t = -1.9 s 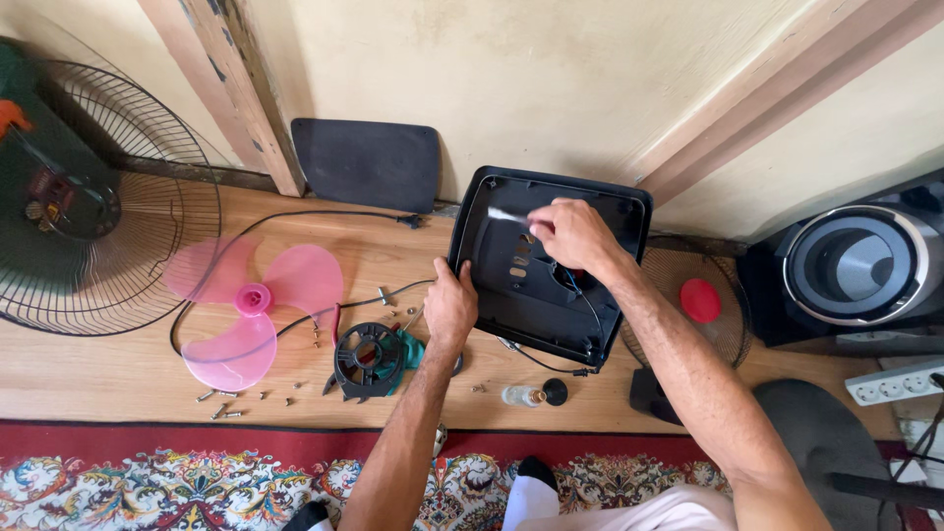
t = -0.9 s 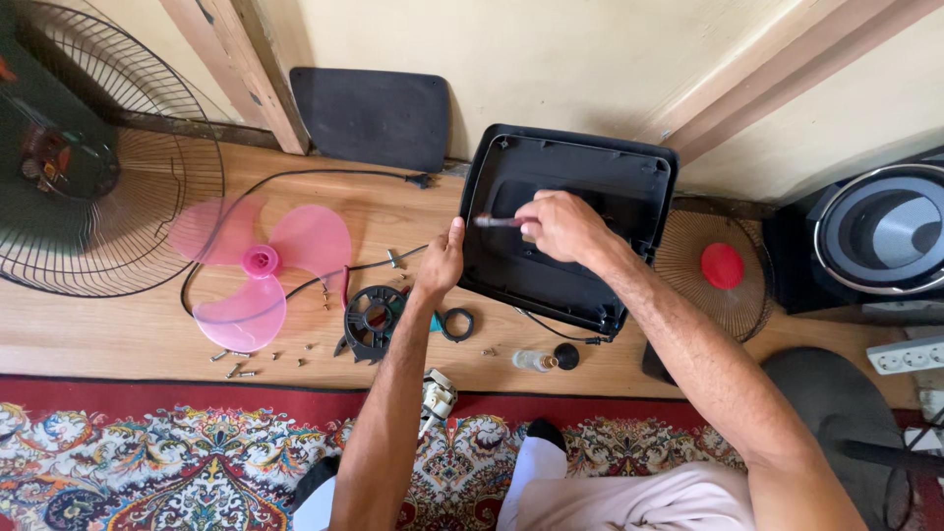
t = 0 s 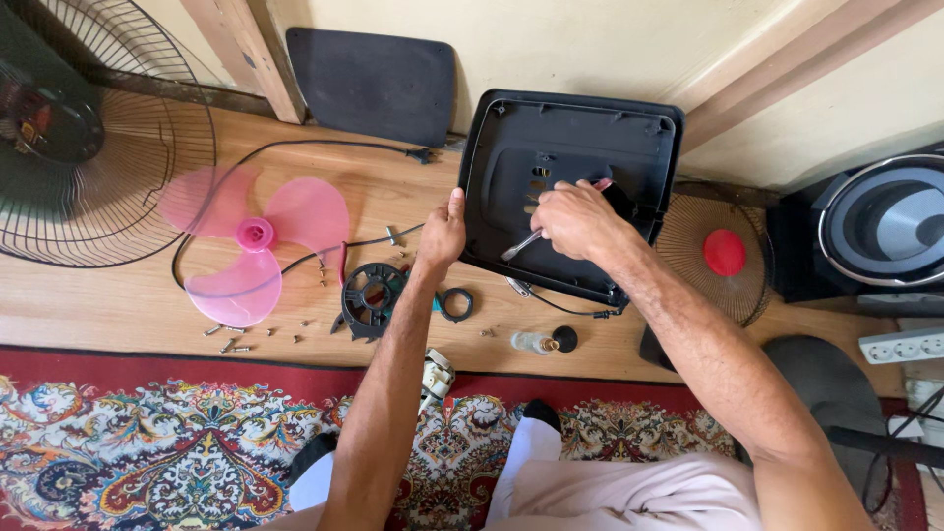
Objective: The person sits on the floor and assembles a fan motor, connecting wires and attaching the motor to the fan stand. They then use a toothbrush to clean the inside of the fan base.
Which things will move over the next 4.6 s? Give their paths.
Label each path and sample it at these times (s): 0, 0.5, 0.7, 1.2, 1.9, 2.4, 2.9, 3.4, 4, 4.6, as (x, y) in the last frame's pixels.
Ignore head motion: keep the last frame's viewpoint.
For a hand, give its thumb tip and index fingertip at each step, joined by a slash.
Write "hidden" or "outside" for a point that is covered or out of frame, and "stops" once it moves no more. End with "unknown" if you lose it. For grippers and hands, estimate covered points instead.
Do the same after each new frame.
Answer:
black square fan base: (569, 193) (566, 193) (566, 191) (560, 180) (572, 198) (580, 213) (582, 213) (577, 208) (557, 192) (543, 185)
red and clear toothbrush: (547, 227) (565, 221) (564, 235) (508, 220) (521, 153) (540, 133) (510, 113) (523, 82) (608, 96) (670, 104)
left hand: (456, 190)/(459, 196) (456, 191)/(458, 197) (455, 190)/(459, 196) (453, 192)/(473, 209) (484, 211)/(478, 214) (492, 214)/(477, 217) (490, 214)/(478, 221) (488, 213)/(476, 211) (478, 210)/(462, 211) (461, 212)/(460, 216)
right hand: (548, 237)/(539, 234) (568, 233)/(562, 230) (564, 240)/(556, 235) (501, 230)/(501, 224) (524, 159)/(524, 152) (541, 139)/(535, 131) (511, 132)/(496, 137) (512, 102)/(514, 106) (614, 98)/(597, 98) (675, 117)/(668, 114)

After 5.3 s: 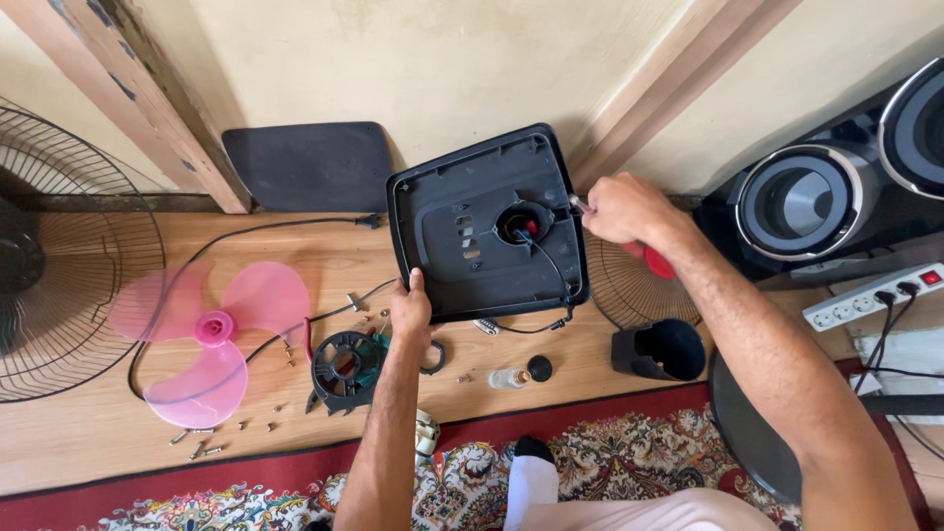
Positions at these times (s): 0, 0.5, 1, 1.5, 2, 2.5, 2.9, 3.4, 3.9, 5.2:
black square fan base: (488, 227) (495, 229) (492, 228) (491, 224) (493, 224) (488, 227) (487, 221) (503, 222) (510, 234) (513, 244)
red and clear toothbrush: (602, 221) (606, 233) (614, 212) (607, 211) (597, 202) (578, 164) (576, 146) (578, 137) (590, 152) (596, 131)
left hand: (416, 270)/(411, 273) (422, 269)/(409, 271) (424, 270)/(413, 272) (425, 269)/(419, 270) (425, 271)/(416, 276) (418, 268)/(403, 273) (414, 264)/(399, 267) (491, 158)/(463, 122) (522, 153)/(496, 139) (530, 169)/(505, 154)
right hand: (594, 218)/(601, 222) (588, 212)/(597, 224) (597, 205)/(632, 221) (593, 202)/(605, 216) (590, 194)/(596, 206) (575, 162)/(578, 160) (558, 162)/(580, 173) (559, 156)/(574, 163) (583, 156)/(584, 153) (581, 138)/(576, 139)

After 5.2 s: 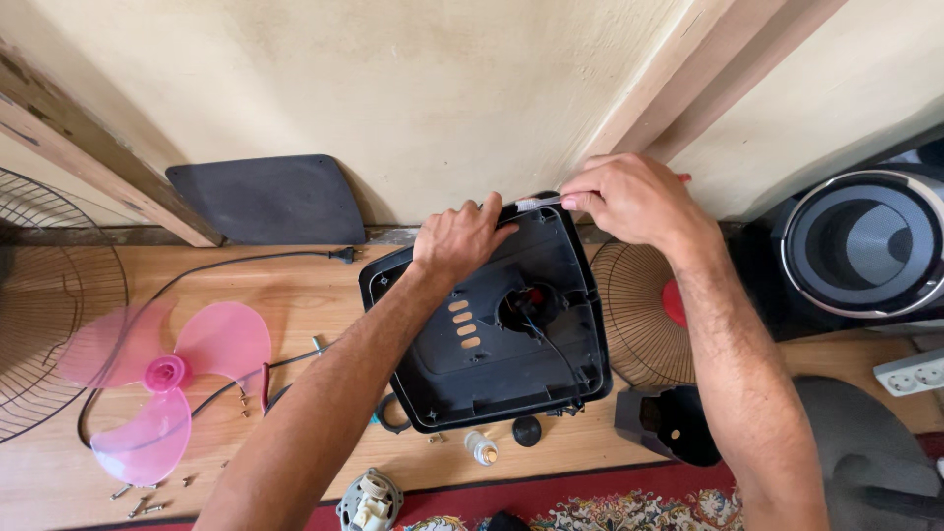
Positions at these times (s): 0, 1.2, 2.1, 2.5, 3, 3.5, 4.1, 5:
black square fan base: (490, 316) (515, 313) (525, 318) stops
red and clear toothbrush: (584, 195) (613, 231) (643, 266) (670, 261) (649, 259) (627, 229) (607, 214) (641, 268)
left hand: (513, 229)/(486, 210) (532, 224)/(500, 215) (543, 230)/(509, 224) (548, 230)/(512, 226) (535, 223)/(500, 220) (533, 226)/(498, 223) (535, 239)/(498, 233) (529, 233)/(495, 233)
right hand: (563, 204)/(561, 202) (594, 224)/(608, 233) (625, 274)/(640, 268) (660, 262)/(673, 268) (637, 255)/(645, 262) (615, 224)/(619, 230) (596, 218)/(596, 213) (620, 266)/(637, 270)

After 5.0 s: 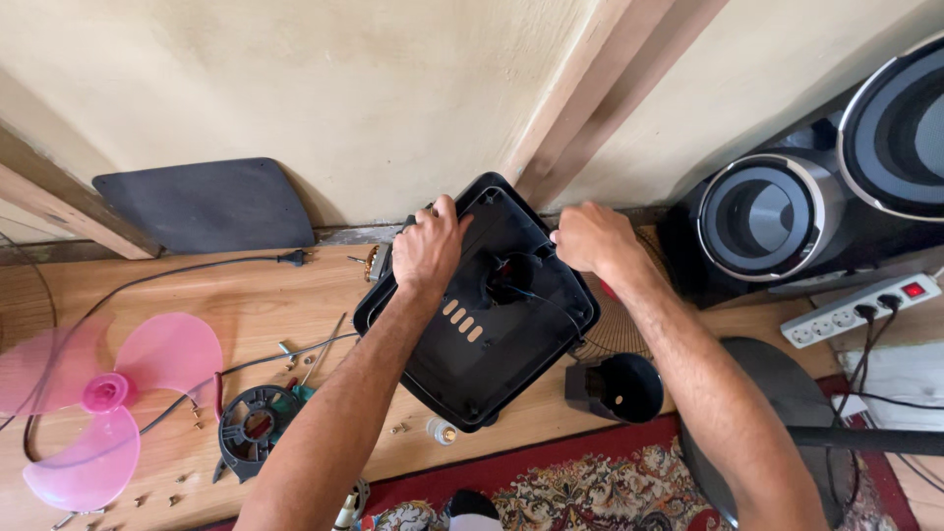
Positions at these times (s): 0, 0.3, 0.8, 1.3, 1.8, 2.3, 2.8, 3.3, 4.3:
red and clear toothbrush: (572, 242) (583, 244) (576, 237) (546, 214) (552, 205) (559, 195) (545, 201) (558, 220) (561, 245)
right hand: (554, 242)/(569, 245) (569, 252)/(586, 239) (559, 237)/(573, 243) (532, 207)/(538, 212) (524, 206)/(532, 203) (535, 196)/(543, 195) (521, 202)/(529, 201) (540, 229)/(546, 218) (548, 249)/(554, 250)

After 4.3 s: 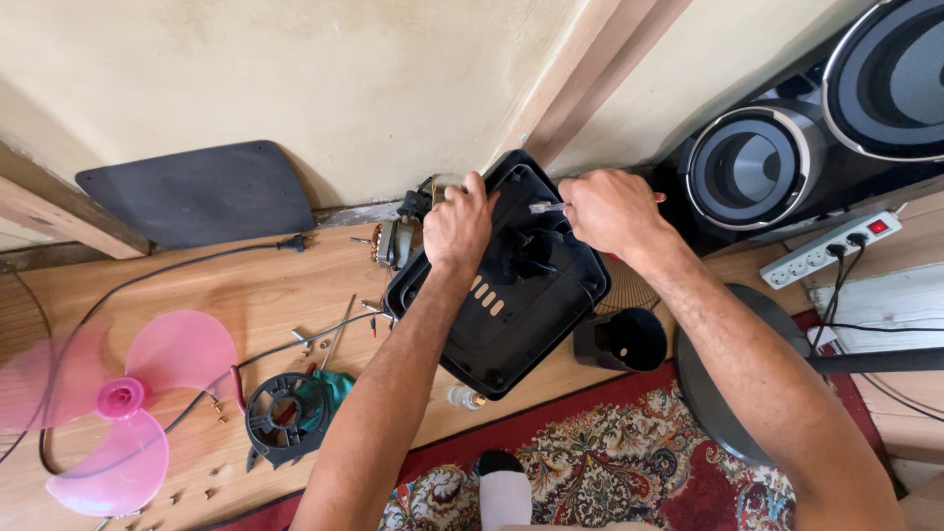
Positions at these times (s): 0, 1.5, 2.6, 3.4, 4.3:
red and clear toothbrush: (584, 204) (590, 219) (626, 235) (605, 221) (568, 204)
left hand: (497, 192)/(466, 196) (501, 195)/(471, 198) (494, 199)/(462, 198) (482, 200)/(451, 202) (473, 197)/(443, 198)
right hand: (572, 209)/(577, 209) (584, 223)/(576, 213) (618, 237)/(622, 235) (610, 225)/(622, 221) (567, 211)/(566, 205)

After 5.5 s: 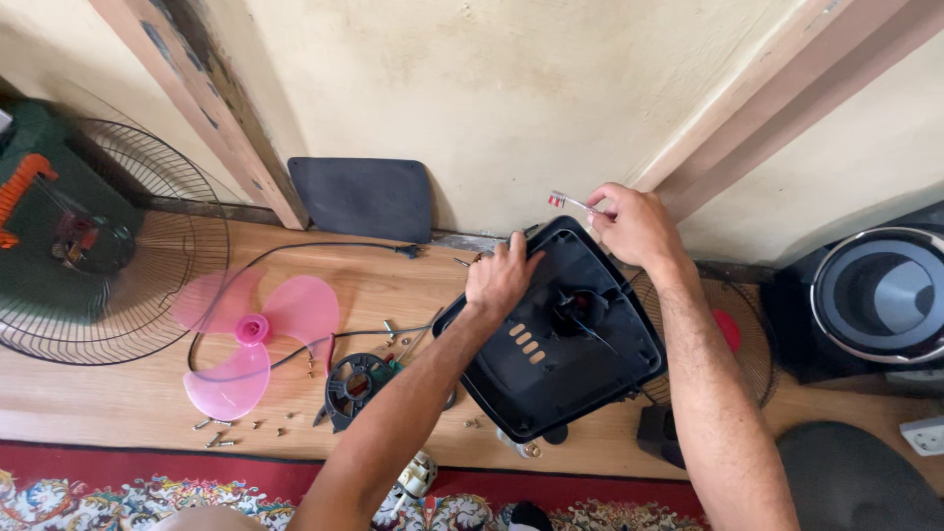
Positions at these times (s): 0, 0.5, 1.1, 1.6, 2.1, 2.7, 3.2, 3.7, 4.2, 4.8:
red and clear toothbrush: (600, 214) (604, 221) (621, 222) (600, 253) (605, 253) (612, 253) (606, 238) (604, 240) (633, 274) (630, 281)
right hand: (591, 219)/(589, 205) (595, 221)/(592, 211) (609, 230)/(605, 220) (591, 254)/(584, 249) (598, 258)/(591, 251) (615, 257)/(599, 249) (601, 244)/(592, 234) (596, 251)/(594, 240) (633, 277)/(625, 269) (630, 281)/(629, 272)

